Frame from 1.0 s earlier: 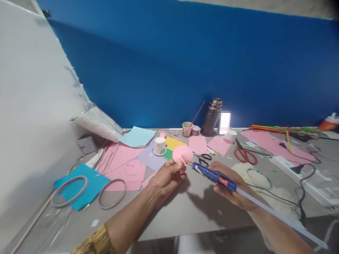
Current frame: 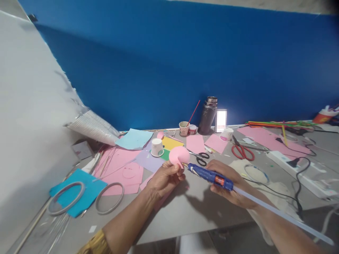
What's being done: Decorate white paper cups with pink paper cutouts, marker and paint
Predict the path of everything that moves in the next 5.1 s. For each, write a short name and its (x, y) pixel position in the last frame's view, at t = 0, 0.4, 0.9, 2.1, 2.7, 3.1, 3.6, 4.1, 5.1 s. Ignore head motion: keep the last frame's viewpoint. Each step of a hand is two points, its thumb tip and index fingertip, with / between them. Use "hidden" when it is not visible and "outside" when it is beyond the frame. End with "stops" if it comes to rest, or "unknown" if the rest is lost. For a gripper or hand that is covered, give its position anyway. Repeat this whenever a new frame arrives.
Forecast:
pink paper circle cutout: (179, 156) (179, 157) (178, 155) (179, 155) (178, 158) (180, 155) (182, 155) (181, 156) (160, 138)
blue hot glue gun: (211, 176) (211, 179) (219, 166) (225, 154) stops
left hand: (181, 165)/(179, 167) (181, 166)/(179, 167) (177, 163)/(176, 163) (180, 159)/(180, 159) (179, 159)/(180, 160) (184, 163)/(186, 159) (177, 156)/(180, 161) (181, 160)/(176, 152) (162, 139)/(159, 135)
right hand: (211, 190)/(207, 181) (212, 191)/(208, 182) (218, 171)/(218, 168) (181, 159)/(181, 162) (182, 151)/(184, 155) (183, 151)/(184, 154) (186, 151)/(186, 154) (186, 153)/(188, 156) (183, 154)/(182, 158)

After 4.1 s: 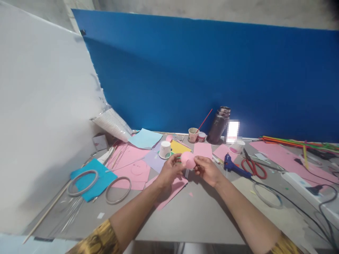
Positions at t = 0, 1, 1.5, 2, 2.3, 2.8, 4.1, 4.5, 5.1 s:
pink paper circle cutout: (188, 160) (170, 140) (175, 154) (181, 157) (176, 144) (165, 143) stops
left hand: (187, 164)/(183, 156) (171, 141)/(168, 137) (164, 143)/(160, 136) (163, 155)/(165, 153) (161, 149)/(163, 147) (160, 146)/(160, 141) (166, 150)/(163, 141) (164, 148)/(163, 141) (165, 148)/(164, 141)
right hand: (193, 158)/(194, 162) (190, 159)/(188, 162) (192, 159)/(190, 162) (182, 162)/(182, 160) (178, 143)/(180, 146) (168, 142)/(170, 141) (167, 143)/(170, 143) (169, 143)/(167, 140) (167, 144)/(167, 142)

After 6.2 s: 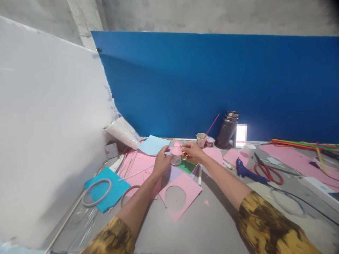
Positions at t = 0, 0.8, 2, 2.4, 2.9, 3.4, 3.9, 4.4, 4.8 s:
pink paper circle cutout: (176, 150) (177, 151) (185, 168) stops
blue hot glue gun: (247, 172) (247, 172) (247, 172) (247, 172) (240, 166) (243, 168) (248, 165) (244, 169) (242, 169)
upside-down white paper cup: (176, 159) (176, 159) (172, 151) (178, 154) (187, 158) (193, 163) (189, 161) (194, 159) (239, 145)
left hand: (170, 156)/(170, 146) (169, 159)/(168, 145) (175, 154)/(169, 147) (180, 159)/(176, 151) (188, 163)/(184, 152) (192, 170)/(190, 155) (189, 167)/(185, 153) (194, 165)/(188, 153) (238, 144)/(236, 144)
right hand: (180, 149)/(181, 149) (177, 149)/(180, 149) (201, 156)/(200, 157) (205, 173)/(198, 173) (244, 169)/(237, 166) (251, 175)/(249, 168) (252, 171)/(247, 167) (248, 177)/(243, 170) (246, 177)/(243, 171)

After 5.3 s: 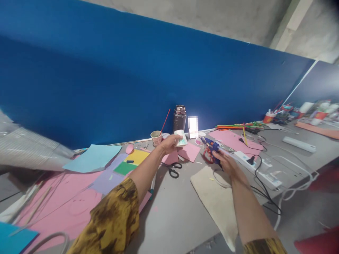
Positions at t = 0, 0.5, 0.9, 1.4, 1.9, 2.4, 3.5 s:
blue hot glue gun: (211, 147) (193, 164) (192, 169) (190, 169) (184, 171) (183, 170) (193, 169)
upside-down white paper cup: (180, 138) (156, 167) (155, 172) (157, 175) (160, 178) (160, 178) (158, 175)
left hand: (184, 139)/(183, 137) (163, 179)/(161, 162) (162, 185)/(161, 164) (162, 187)/(162, 166) (165, 190)/(164, 166) (164, 190)/(164, 166) (162, 188)/(162, 167)
right hand: (210, 151)/(207, 150) (201, 176)/(191, 167) (202, 180)/(190, 177) (200, 177)/(190, 173) (194, 178)/(186, 177) (193, 176)/(186, 173) (201, 175)/(193, 174)

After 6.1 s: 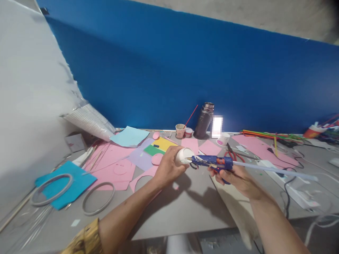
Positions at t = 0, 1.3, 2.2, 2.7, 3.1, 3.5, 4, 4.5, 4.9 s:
blue hot glue gun: hidden (215, 162) (218, 165) (222, 162) (225, 162) (223, 161) (221, 156) (218, 160) (214, 164)
upside-down white paper cup: (184, 157) (185, 159) (185, 158) (185, 158) (185, 157) (185, 157) (169, 141) (147, 144) (146, 147)
left hand: (186, 165)/(186, 150) (187, 168)/(189, 152) (188, 166)/(186, 151) (188, 166)/(187, 151) (189, 166)/(188, 152) (189, 167)/(188, 153) (175, 145)/(169, 136) (152, 143)/(149, 141) (150, 144)/(149, 145)

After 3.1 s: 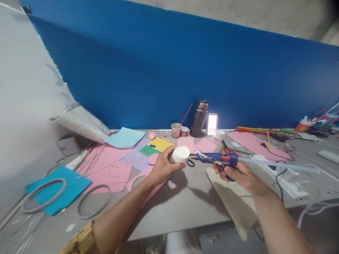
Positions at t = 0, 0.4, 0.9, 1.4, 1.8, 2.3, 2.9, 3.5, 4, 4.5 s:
pink paper circle cutout: (153, 159) (153, 159) (153, 159) (153, 159) (153, 159) (169, 146) (161, 148) (162, 147) (163, 146) (160, 148)
blue hot glue gun: (218, 159) (216, 158) (216, 153) (213, 157) (210, 161) stops
upside-down white paper cup: (180, 156) (180, 156) (163, 141) (142, 144) (141, 147) (156, 154) stops
left hand: (184, 165)/(183, 150) (184, 165)/(183, 152) (170, 144)/(164, 136) (147, 143)/(144, 142) (145, 145)/(145, 145) (159, 159)/(157, 150) (160, 161)/(157, 148) stops
right hand: (223, 168)/(215, 170) (221, 169)/(212, 168) (219, 158)/(216, 154) (187, 156)/(184, 154) (158, 168)/(153, 153) (171, 149)/(164, 142) (165, 158)/(156, 144) (161, 149)/(158, 144) (161, 144)/(161, 141) (159, 151)/(157, 144)

